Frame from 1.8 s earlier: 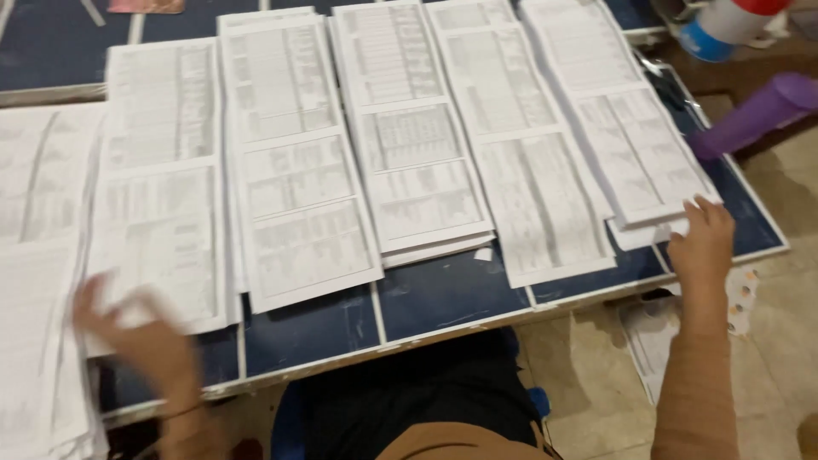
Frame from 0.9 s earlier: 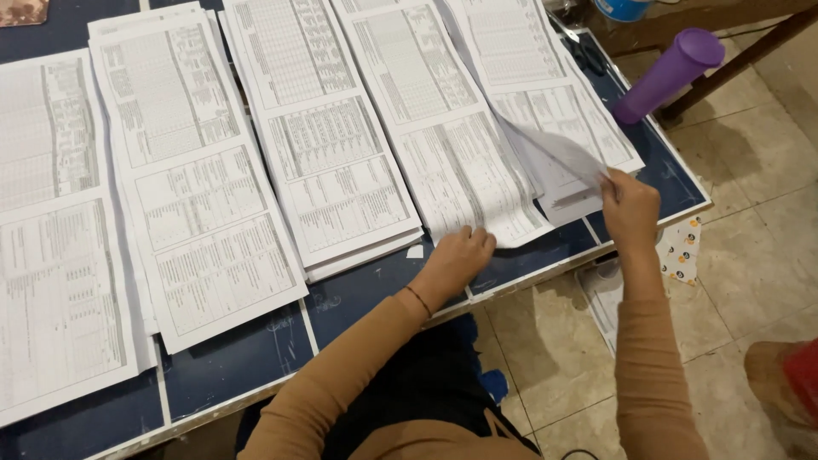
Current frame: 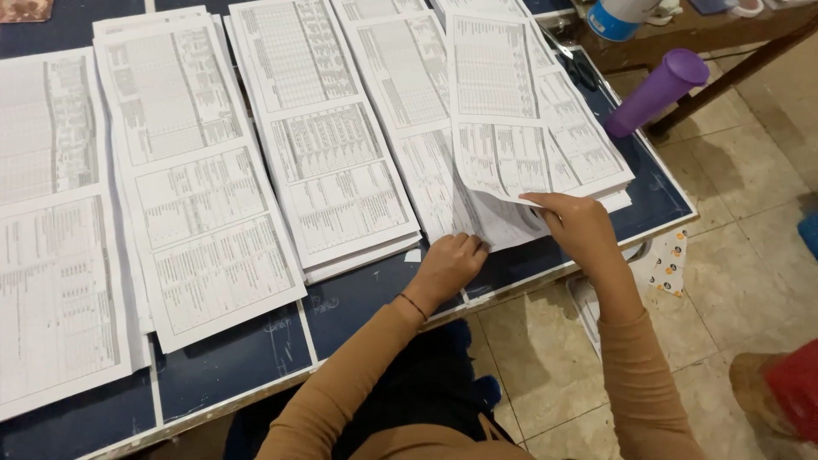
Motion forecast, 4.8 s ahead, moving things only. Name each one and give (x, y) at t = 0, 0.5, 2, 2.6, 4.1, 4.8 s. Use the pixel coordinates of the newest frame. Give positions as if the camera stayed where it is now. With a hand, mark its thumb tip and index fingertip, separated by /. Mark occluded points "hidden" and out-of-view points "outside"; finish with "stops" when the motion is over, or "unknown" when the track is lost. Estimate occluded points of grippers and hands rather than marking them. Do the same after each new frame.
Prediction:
set of printed forms: (498, 118) (494, 123) (358, 135) (342, 148) (212, 188) (231, 182)
left hand: (479, 251)/(482, 248) (476, 250)/(477, 249) (350, 257)/(360, 256) (285, 281)/(285, 274) (149, 356)/(149, 355) (102, 394)/(53, 340)
right hand: (544, 208)/(525, 198) (527, 216)/(512, 207) (383, 233)/(362, 224) (390, 247)/(369, 239) (272, 314)/(246, 306) (306, 273)/(297, 267)

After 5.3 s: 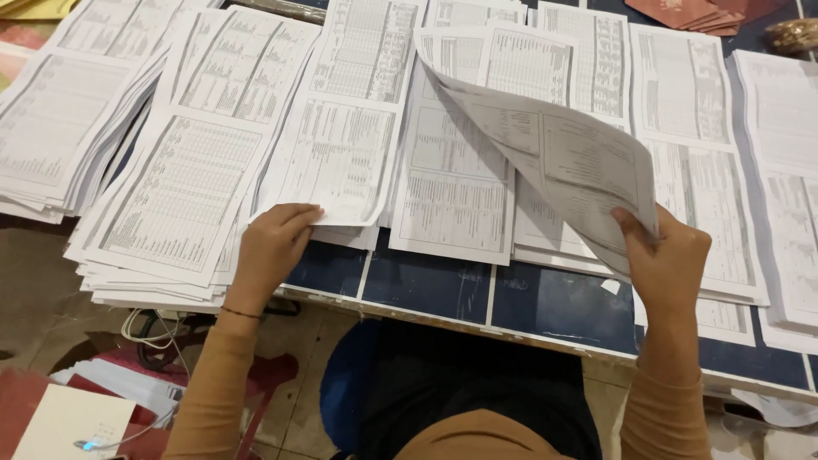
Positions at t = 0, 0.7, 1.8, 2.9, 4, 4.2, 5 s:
set of printed forms: (537, 138) (522, 142) (544, 114) (433, 202) (558, 250) (587, 230) (572, 278)
left hand: (306, 225)/(321, 212) (309, 253)/(315, 230) (352, 240)/(350, 229) (532, 339)/(535, 313) (412, 206)/(409, 212) (395, 224)/(388, 217) (407, 271)/(403, 263)
right hand: (618, 211)/(633, 241) (595, 232)/(603, 237) (602, 165)/(598, 136) (563, 300)/(544, 280) (739, 305)/(745, 287) (806, 326)/outside (743, 353)/(788, 338)

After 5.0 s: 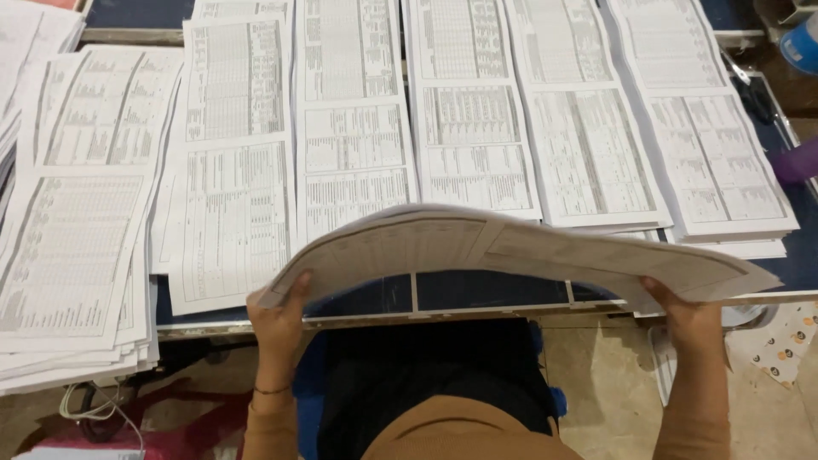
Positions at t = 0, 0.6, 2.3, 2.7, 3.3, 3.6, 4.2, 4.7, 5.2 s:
set of printed forms: (486, 245) (509, 274) (66, 198) (100, 197) stops
set of printed forms: (690, 105) (690, 105) (690, 105) (690, 105) (708, 116) (722, 122) (717, 117) (724, 100) (615, 125)
left hand: (309, 280)/(306, 272) (329, 276)/(329, 266) (22, 328)/(37, 347) (34, 360)/(28, 352) (603, 211)/(615, 195) (627, 248)/(629, 202) (597, 232)/(604, 205) (592, 220)/(607, 212) (597, 247)/(601, 248)
right hand: (645, 278)/(683, 254) (644, 277)/(666, 255) (575, 241)/(565, 234) (721, 254)/(740, 249) (738, 255)/(732, 225) (790, 239)/(781, 230) (736, 237)/(729, 234) (758, 205)/(739, 187) (639, 256)/(626, 239)

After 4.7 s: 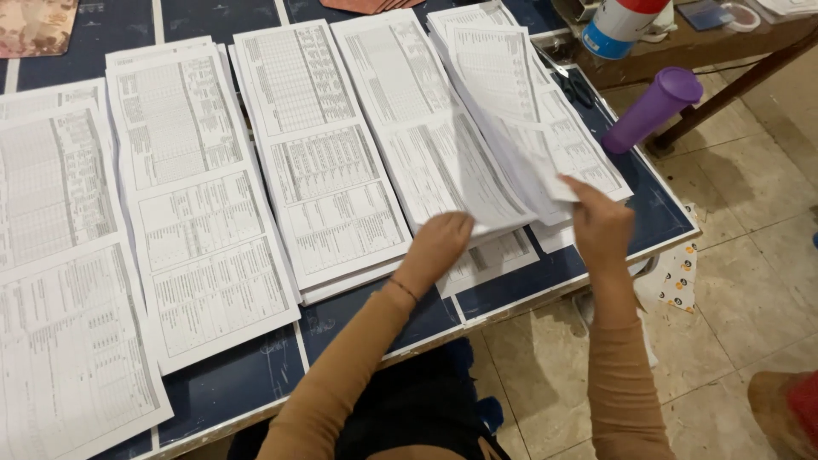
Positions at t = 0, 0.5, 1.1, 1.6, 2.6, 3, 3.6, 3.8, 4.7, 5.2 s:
set of printed forms: (518, 115) (430, 157) (427, 172) (387, 155) (312, 157) (295, 179) (301, 196) (273, 183) (78, 279) (151, 240)
left hand: (462, 236)/(471, 226) (464, 267)/(468, 267) (353, 275)/(345, 250) (337, 253)/(343, 242) (341, 265)/(335, 249) (334, 272)/(338, 277) (242, 361)/(224, 308) (216, 349)/(221, 329) (127, 413)/(132, 391) (56, 443)/(61, 415)
right hand: (577, 197)/(558, 185) (495, 269)/(482, 256) (527, 230)/(525, 222) (467, 183)/(456, 165) (382, 222)/(363, 210) (367, 275)/(343, 257) (405, 219)/(419, 230) (355, 199)/(357, 195) (274, 325)/(242, 320) (296, 254)/(305, 250)

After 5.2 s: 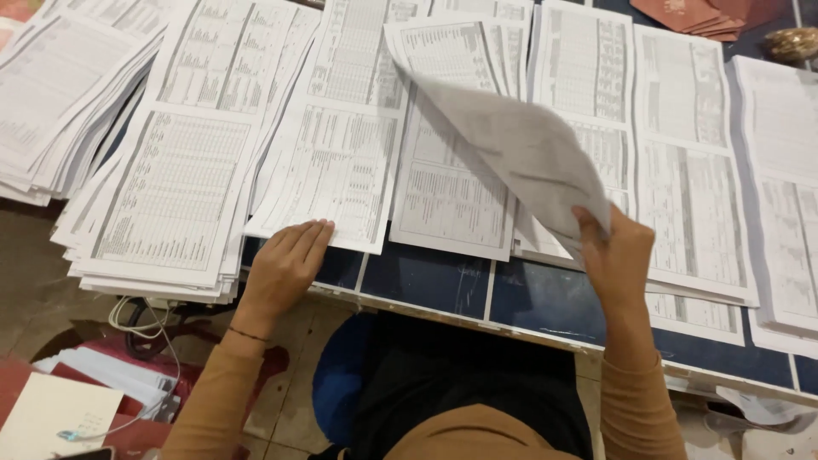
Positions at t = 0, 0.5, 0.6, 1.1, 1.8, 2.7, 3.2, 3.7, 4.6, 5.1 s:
set of printed forms: (498, 134) (422, 127) (415, 145) (420, 191) (575, 278) (642, 283) (605, 315) (609, 274) (371, 163) (165, 112)
left hand: (318, 245)/(334, 227) (402, 290)/(412, 286) (410, 297)/(422, 292) (497, 354)/(500, 355) (328, 196)/(371, 196) (379, 253)/(367, 223) (385, 261)/(376, 249) (406, 256)/(397, 238) (243, 203)/(232, 211) (122, 216)/(107, 223)
right hand: (579, 209)/(581, 209) (468, 226)/(446, 209) (445, 261)/(425, 240) (477, 300)/(454, 279) (725, 275)/(719, 260) (791, 349)/outside (742, 353)/(766, 342) (712, 340)/(733, 323) (682, 287)/(672, 267) (653, 293)/(642, 277)

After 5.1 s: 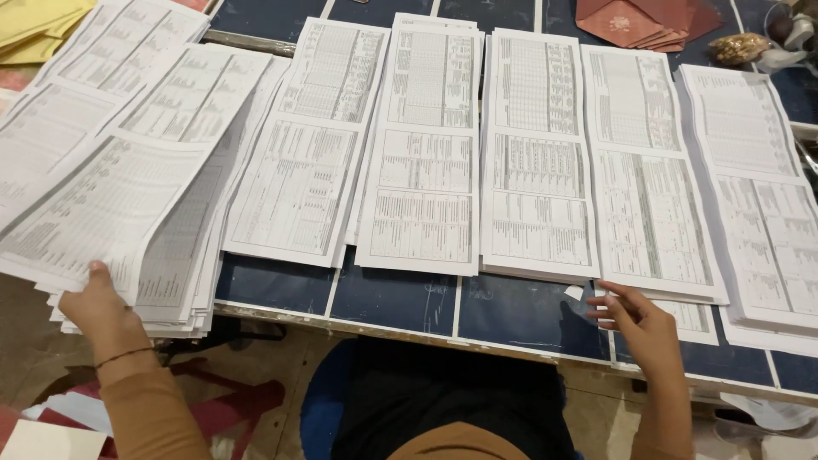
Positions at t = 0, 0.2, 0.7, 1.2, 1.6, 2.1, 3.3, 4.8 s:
set of printed forms: (141, 164) (153, 162) hidden hidden hidden hidden (187, 163) (187, 163)
set of printed forms: (757, 185) (757, 185) (757, 185) (774, 190) (787, 191) (782, 196) (688, 196) (562, 173)
right hand: (608, 299)/(599, 284) (606, 299)/(597, 284) (762, 332)/(763, 305) (799, 338)/(794, 300) outside (812, 310)/(802, 302) (707, 316)/(701, 305) (607, 257)/(598, 240)

